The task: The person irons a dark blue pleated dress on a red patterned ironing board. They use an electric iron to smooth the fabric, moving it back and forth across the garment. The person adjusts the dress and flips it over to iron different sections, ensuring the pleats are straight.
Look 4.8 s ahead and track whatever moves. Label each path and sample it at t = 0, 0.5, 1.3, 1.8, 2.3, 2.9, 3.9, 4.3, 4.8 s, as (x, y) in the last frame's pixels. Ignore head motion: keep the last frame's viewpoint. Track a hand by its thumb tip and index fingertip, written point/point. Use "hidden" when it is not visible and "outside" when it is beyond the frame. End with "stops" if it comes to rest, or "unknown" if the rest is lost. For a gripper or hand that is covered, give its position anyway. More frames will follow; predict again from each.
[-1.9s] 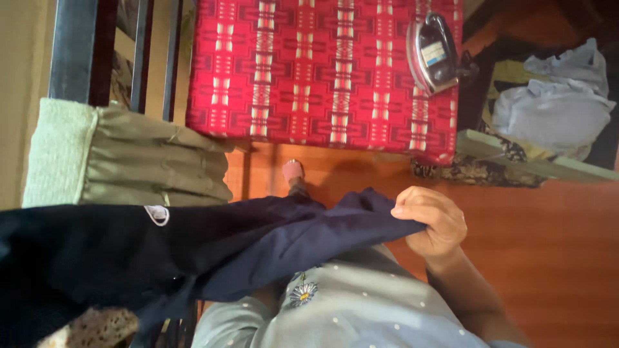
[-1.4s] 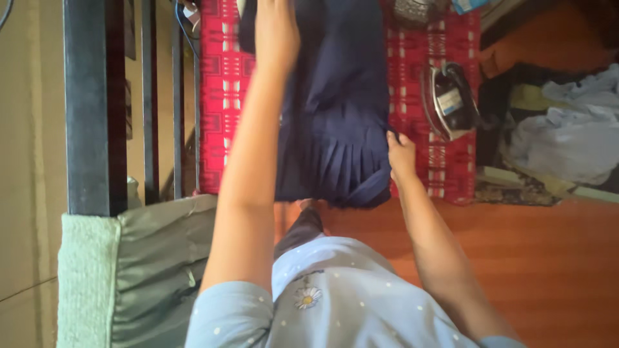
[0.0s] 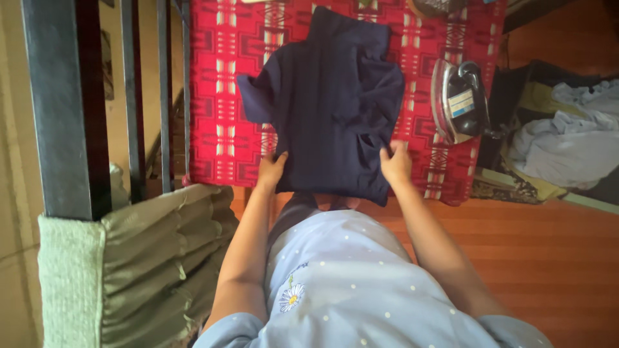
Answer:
dark blue pleated dress: (329, 108) (327, 110) (327, 106) (331, 105) (327, 103) (324, 89) (325, 109) (322, 107) (327, 99)
black and silver electric iron: (460, 101) (450, 98) (453, 112) (465, 116) stops
left hand: (285, 154)/(282, 153) (284, 152)/(281, 150) (286, 148)/(285, 145) (294, 116)/(286, 116) (219, 53)/(221, 53) (228, 65)/(230, 70) (288, 180)/(278, 174) (257, 102)/(241, 101) (279, 42)/(270, 38)
right hand: (383, 149)/(392, 145) (462, 84)/(473, 80) (444, 132)/(460, 121) (361, 144)/(390, 122) (445, 56)/(463, 47) (404, 74)/(439, 58) (382, 182)/(395, 186) (384, 80)/(384, 89) (352, 35)/(358, 35)

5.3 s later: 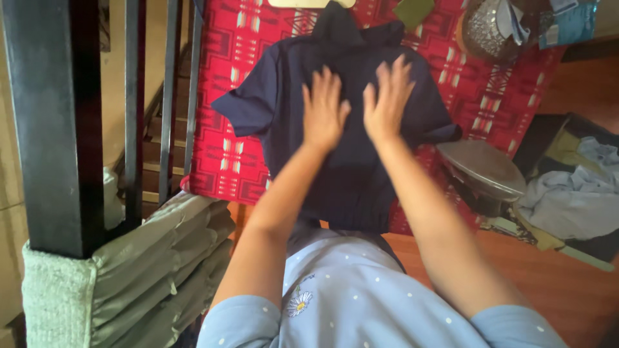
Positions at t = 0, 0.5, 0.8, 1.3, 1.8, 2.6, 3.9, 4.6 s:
dark blue pleated dress: (348, 121) (342, 128) (342, 128) (344, 132) (336, 131) (341, 122) (340, 157) (342, 147)
black and silver electric iron: (482, 176) (482, 176) (482, 176) (477, 159) (337, 156) (323, 159) (279, 143) (293, 131)
left hand: (348, 105)/(335, 76) (339, 178)/(322, 150) (310, 171)/(280, 154) (254, 124)/(228, 111) (207, 110)/(204, 114) (275, 67)/(256, 49) (288, 140)/(267, 129) (300, 127)/(283, 117)
right hand: (368, 89)/(383, 66) (365, 186)/(384, 162) (421, 209)/(439, 206) (475, 178)/(477, 177) (332, 143)/(342, 152) (315, 152)/(326, 153) (391, 198)/(394, 191) (432, 159)/(458, 151)

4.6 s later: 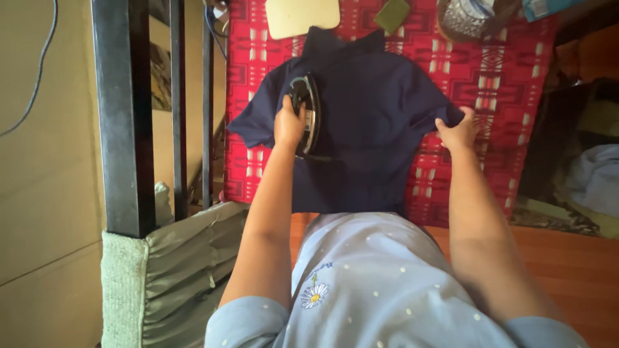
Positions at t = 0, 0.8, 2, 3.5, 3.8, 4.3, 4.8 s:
black and silver electric iron: (303, 114) (315, 95) (318, 105) (291, 107) (313, 109) (338, 92) (363, 106)
left hand: (303, 103)/(290, 99) (322, 81)/(307, 81) (321, 84)/(307, 89) (288, 89)/(277, 98) (313, 91)/(302, 100) (345, 72)/(329, 77) (377, 92)/(359, 86)
right hand: (438, 122)/(463, 110) (448, 113)/(453, 119) (457, 111)/(461, 107) (459, 108)/(459, 110) (443, 106)/(464, 109) (454, 108)/(460, 107) (456, 108)/(461, 106)

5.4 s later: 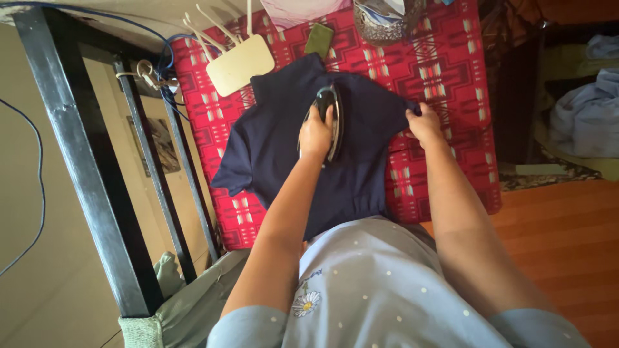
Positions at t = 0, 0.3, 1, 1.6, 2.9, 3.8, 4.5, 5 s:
black and silver electric iron: (323, 125) (327, 128) (336, 120) (330, 125) (311, 118) (305, 164) (324, 170) (336, 173)
left hand: (330, 108)/(315, 106) (336, 111)/(320, 109) (349, 104)/(334, 108) (345, 110)/(330, 115) (318, 98)/(304, 101) (310, 152)/(300, 152) (336, 163)/(322, 158) (352, 168)/(340, 163)
right hand: (406, 110)/(411, 107) (398, 114)/(410, 109) (402, 114)/(406, 106) (402, 117)/(406, 111) (411, 112)/(411, 105) (399, 121)/(406, 112) (402, 117)/(414, 109) (404, 119)/(414, 112)

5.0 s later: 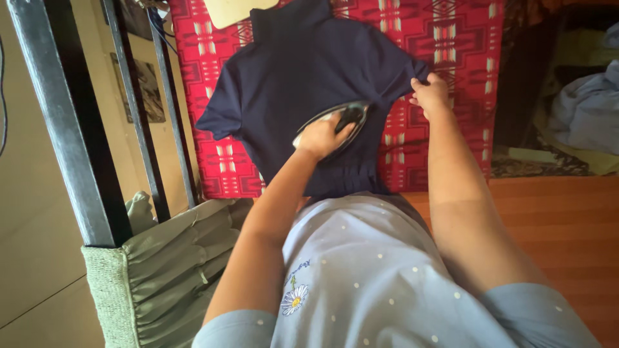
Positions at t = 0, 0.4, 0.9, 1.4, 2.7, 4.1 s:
dark blue pleated dress: (308, 102) (311, 94) (310, 98) (320, 105) (324, 93) (324, 87)
black and silver electric iron: (333, 129) (340, 144) (338, 139) (290, 160) (288, 147) (242, 114)
left hand: (352, 125)/(339, 118) (356, 152)/(344, 144) (358, 139)/(343, 134) (283, 151)/(277, 155) (289, 128)/(280, 134) (222, 97)/(224, 109)
right hand: (413, 80)/(425, 74) (415, 78)/(422, 74) (417, 78)/(419, 75) (420, 78)/(422, 73) (422, 58)/(425, 56) (423, 63)/(425, 60)

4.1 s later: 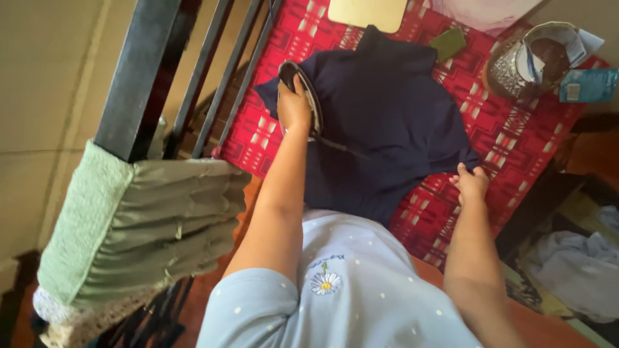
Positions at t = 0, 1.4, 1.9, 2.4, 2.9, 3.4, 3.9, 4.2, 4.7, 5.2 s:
dark blue pleated dress: (369, 124) (369, 129) (369, 130) (368, 131) (366, 129) (368, 132) (368, 131) (358, 133) (352, 138) (356, 129)
black and silver electric iron: (300, 100) (288, 103) (305, 118) (318, 95) (318, 99) (328, 115) (333, 134) (337, 153) (354, 143) (349, 143)
left hand: (296, 74)/(286, 83) (284, 80)/(274, 91) (308, 101)/(294, 103) (323, 75)/(306, 76) (327, 81)/(308, 79) (335, 97)/(318, 97) (340, 121)/(325, 117) (354, 148)/(339, 147) (372, 135)/(355, 133) (357, 130)/(344, 132)
right hand: (459, 163)/(462, 161) (459, 169)/(461, 169) (459, 170)/(460, 170) (458, 173)/(459, 175) (456, 176)/(457, 175) (455, 175)/(456, 175) (472, 170)/(483, 172) (436, 141)/(455, 138) (457, 140)/(462, 137) (412, 131)/(417, 132)

